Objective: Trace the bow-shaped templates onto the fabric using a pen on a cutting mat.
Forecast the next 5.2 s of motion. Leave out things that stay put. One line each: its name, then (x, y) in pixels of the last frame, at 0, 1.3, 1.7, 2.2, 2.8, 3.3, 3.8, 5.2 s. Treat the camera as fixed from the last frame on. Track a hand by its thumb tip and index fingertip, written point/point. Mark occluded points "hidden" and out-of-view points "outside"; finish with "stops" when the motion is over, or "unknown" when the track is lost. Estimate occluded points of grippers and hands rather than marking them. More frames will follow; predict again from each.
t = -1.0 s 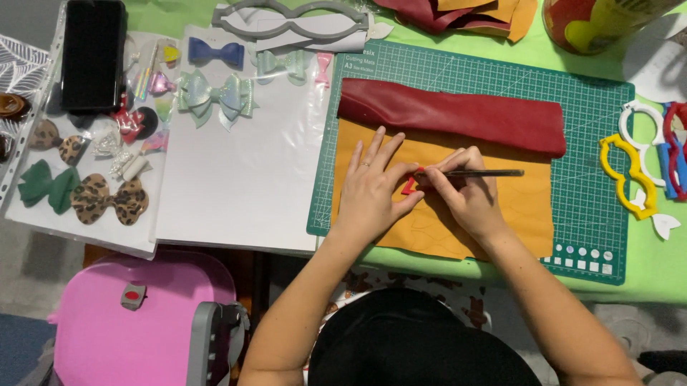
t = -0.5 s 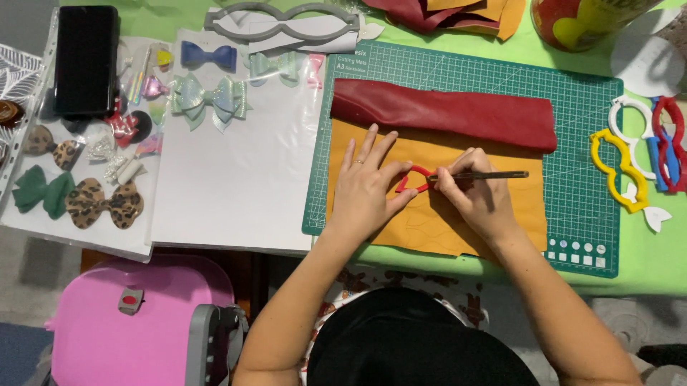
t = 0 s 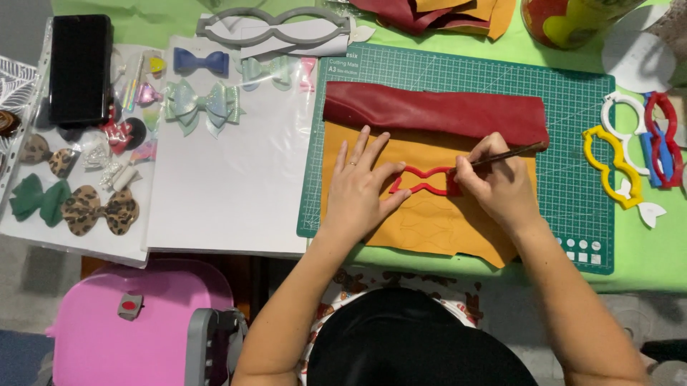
dark pen: (497, 158) (488, 175) (495, 160) (470, 168) (481, 171) (447, 173) (450, 168) (469, 168)
right hand: (452, 163)/(469, 162) (451, 176)/(467, 177) (459, 161)/(474, 162) (436, 164)/(451, 168) (434, 169)/(449, 175) (406, 169)/(422, 171) (411, 178)/(425, 175) (430, 176)/(445, 175)

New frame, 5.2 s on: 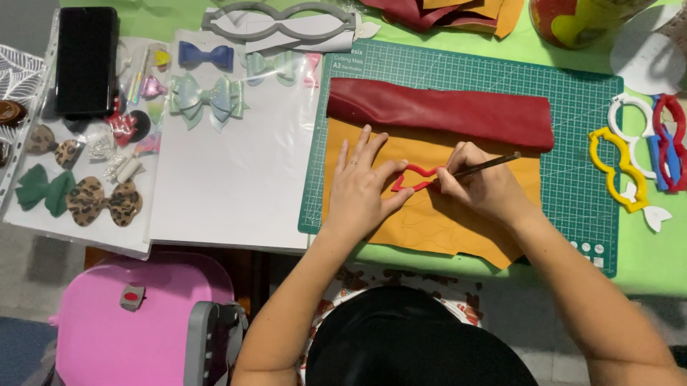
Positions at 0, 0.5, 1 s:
dark pen: (476, 168) (457, 165) (591, 180)
right hand: (436, 175)/(451, 175) (420, 177)/(434, 177) (542, 155)/(559, 153)

